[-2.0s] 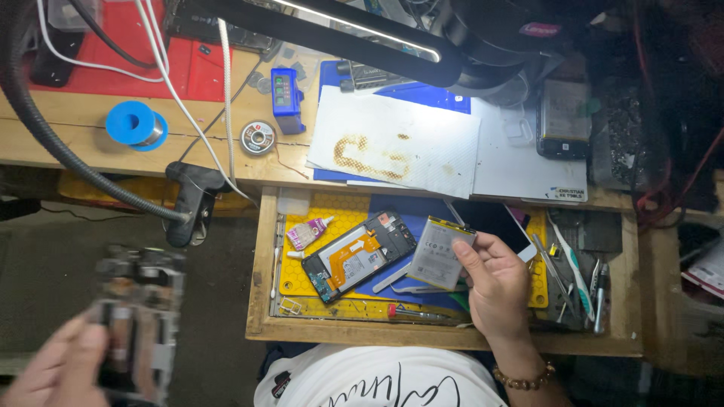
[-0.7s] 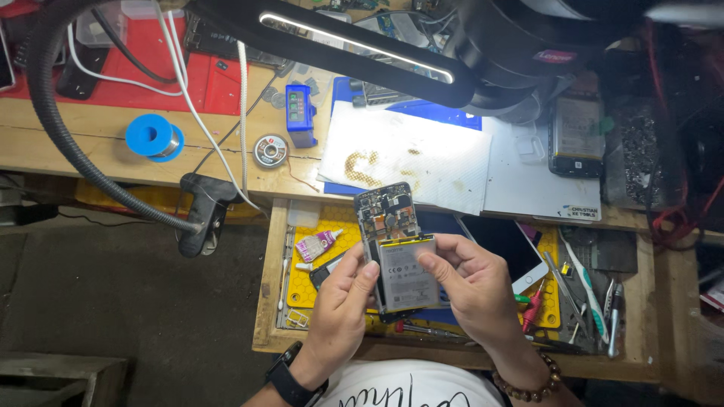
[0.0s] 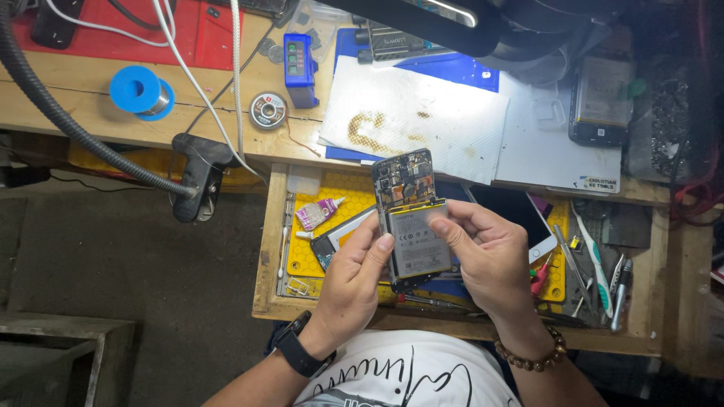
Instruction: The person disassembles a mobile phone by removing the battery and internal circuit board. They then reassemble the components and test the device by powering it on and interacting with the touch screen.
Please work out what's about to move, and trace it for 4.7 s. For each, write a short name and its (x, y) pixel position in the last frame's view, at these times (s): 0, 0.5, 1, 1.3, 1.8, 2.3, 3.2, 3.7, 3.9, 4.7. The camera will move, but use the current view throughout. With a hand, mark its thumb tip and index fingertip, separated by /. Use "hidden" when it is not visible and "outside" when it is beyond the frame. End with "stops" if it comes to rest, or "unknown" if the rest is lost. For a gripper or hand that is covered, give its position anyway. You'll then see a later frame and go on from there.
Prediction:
black Realme smartphone: (413, 222) (412, 220) (408, 225) (406, 224) (400, 234) (411, 248) (415, 250) (410, 247) (409, 246) (396, 238)
gray phone battery with yellow edge: (420, 240) (418, 241) (418, 248) (415, 248) (409, 253) (411, 266) (412, 269) (407, 265) (406, 264) (400, 255)
left hand: (388, 239)/(403, 210) (388, 238)/(403, 208) (389, 249)/(403, 221) (386, 248)/(399, 219) (379, 249)/(393, 221) (390, 258)/(395, 232) (401, 262)/(403, 236) (394, 247)/(404, 228) (384, 236)/(402, 224) (381, 235)/(384, 229)
right hand: (439, 222)/(432, 205) (434, 222)/(430, 206) (429, 235)/(444, 215) (425, 243)/(442, 217) (417, 256)/(430, 237) (432, 236)/(427, 210) (437, 232)/(429, 221) (430, 231)/(421, 220) (430, 230)/(420, 219) (398, 280)/(434, 217)

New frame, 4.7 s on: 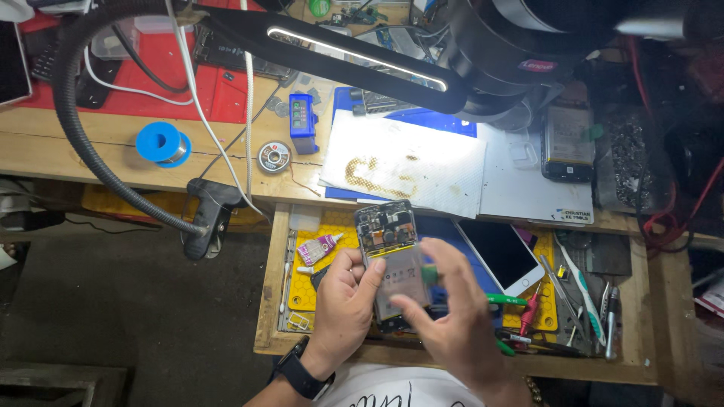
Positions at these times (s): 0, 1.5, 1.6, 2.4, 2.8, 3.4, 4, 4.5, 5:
black Realme smartphone: (393, 266) (387, 309) (387, 308) (386, 309) (386, 310) (390, 310) (400, 309) (403, 315) (407, 305)
left hand: (379, 263)/(382, 257) (379, 237)/(368, 241) (379, 237)/(369, 241) (382, 235)/(372, 241) (386, 235)/(372, 240) (394, 235)/(377, 240) (399, 235)/(381, 241) (400, 239)/(380, 243) (413, 228)/(394, 234)
right hand: (395, 305)/(426, 244) (395, 283)/(377, 267) (394, 282)/(378, 266) (391, 282)/(380, 263) (392, 282)/(380, 265) (395, 282)/(381, 266) (397, 284)/(381, 267) (400, 287)/(382, 268) (408, 280)/(388, 261)

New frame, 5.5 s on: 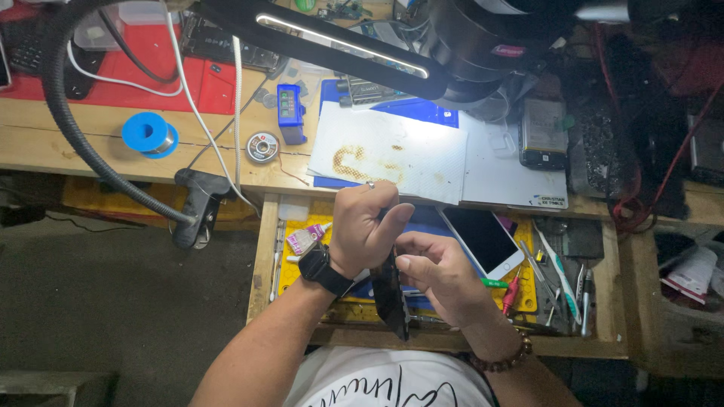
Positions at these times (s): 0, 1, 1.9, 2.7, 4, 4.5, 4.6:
black Realme smartphone: (388, 285) (388, 273) (388, 207) (304, 180) (342, 202) stops
opened phone with orange flex cable: hidden hidden (355, 268) (348, 267) (350, 289) (358, 284) (358, 284)
left hand: (412, 207)/(388, 217) (426, 189)/(394, 207) (416, 202)/(400, 157) (295, 196)/(296, 184) (325, 212)/(329, 199) (329, 211)/(321, 190) (327, 212)/(319, 192)
right hand: (404, 260)/(383, 248) (409, 247)/(384, 234) (377, 231)/(372, 215) (353, 293)/(347, 247) (352, 277)/(353, 271) (359, 236)/(365, 225) (359, 237)/(363, 228)

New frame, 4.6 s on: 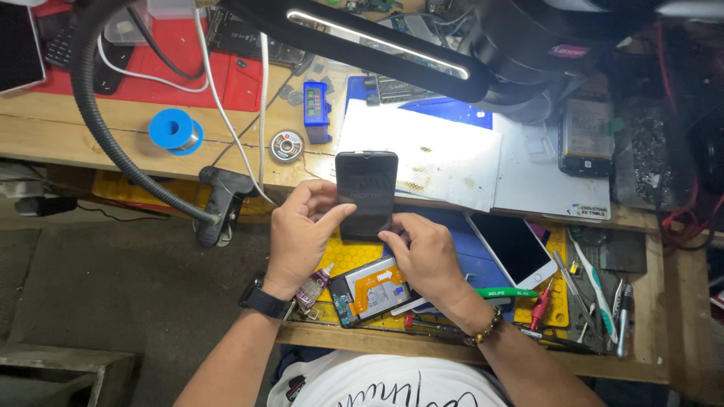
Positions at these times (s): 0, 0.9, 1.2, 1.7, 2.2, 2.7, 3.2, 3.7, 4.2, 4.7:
left hand: (349, 208)/(341, 188) (346, 216)/(336, 177) (345, 215)/(335, 176) (340, 218)/(329, 178) (321, 239)/(301, 201) (342, 303)/(329, 283) (343, 301)/(330, 277) (342, 300)/(330, 276) (341, 295)/(332, 276) (341, 301)/(336, 289)
right hand: (381, 234)/(385, 226) (375, 241)/(385, 233) (374, 243)/(385, 231) (402, 252)/(410, 236) (454, 166)/(448, 157) (440, 168)/(437, 156) (439, 160)/(445, 159) (438, 160)/(443, 161) (459, 157)/(464, 149) (440, 159)/(442, 151)

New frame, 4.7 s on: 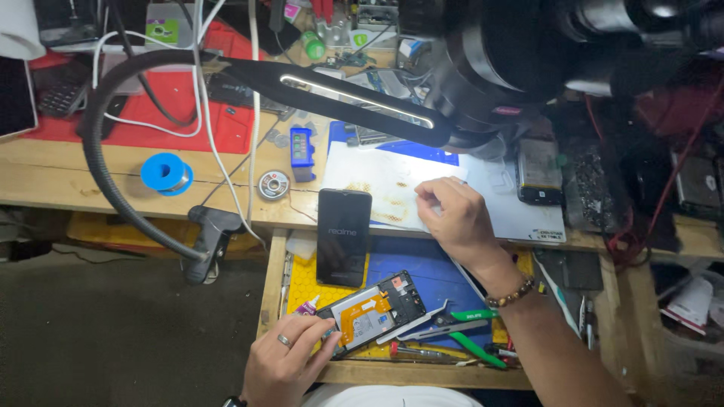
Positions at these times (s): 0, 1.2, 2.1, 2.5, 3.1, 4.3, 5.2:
opened phone with orange flex cable: (369, 313) (369, 313) (369, 313) (369, 313) (369, 313) (362, 327) (371, 324)
white smartphone: (483, 271) (483, 271) (491, 270) (497, 278) stops
green-handled cutting pliers: (462, 328) (462, 328) (462, 328) (462, 328) (466, 335) hidden (487, 348)
straight metal tweezers: (443, 330) (443, 330) (443, 330) (443, 330) (437, 337) (456, 365) (456, 365)
left hand: (332, 335)/(327, 323) (337, 336)/(332, 326) (332, 332)/(331, 326) (330, 333)/(328, 325) (346, 350)/(333, 307) (336, 363)/(337, 308) (321, 314)/(318, 306)
right hand: (420, 197)/(421, 190) (634, 303)/(649, 310) (479, 292)/(511, 257) (507, 305)/(517, 266) (468, 330)/(466, 324) (461, 345)/(453, 336) outside

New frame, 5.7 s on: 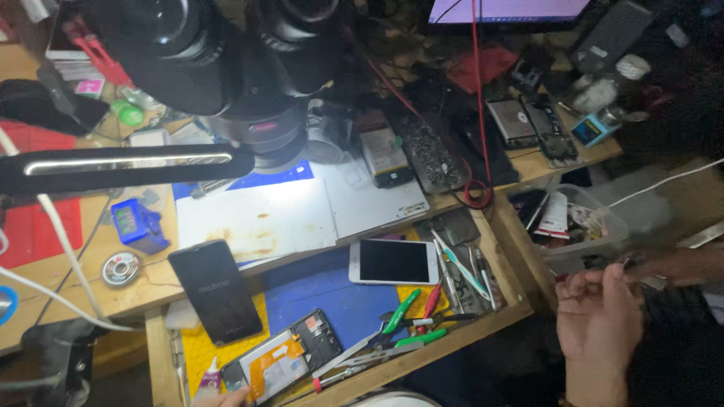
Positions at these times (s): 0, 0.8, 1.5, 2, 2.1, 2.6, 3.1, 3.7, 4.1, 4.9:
left hand: (248, 377)/(241, 372) (249, 397)/outside (251, 389)/(243, 401) (246, 375)/(238, 388) (246, 375)/(239, 388) (243, 374)/(234, 389) (249, 389)/(240, 400) (246, 394)/outside (243, 391)/outside (239, 393)/outside
right hand: (623, 271)/(605, 278) (593, 261)/(577, 265) (684, 301)/(622, 273) outside/(635, 281) outside/(637, 275) (681, 286)/(650, 264) (660, 283)/(615, 270) (591, 279)/(543, 277) (524, 274)/(504, 270) (508, 279)/(497, 271)

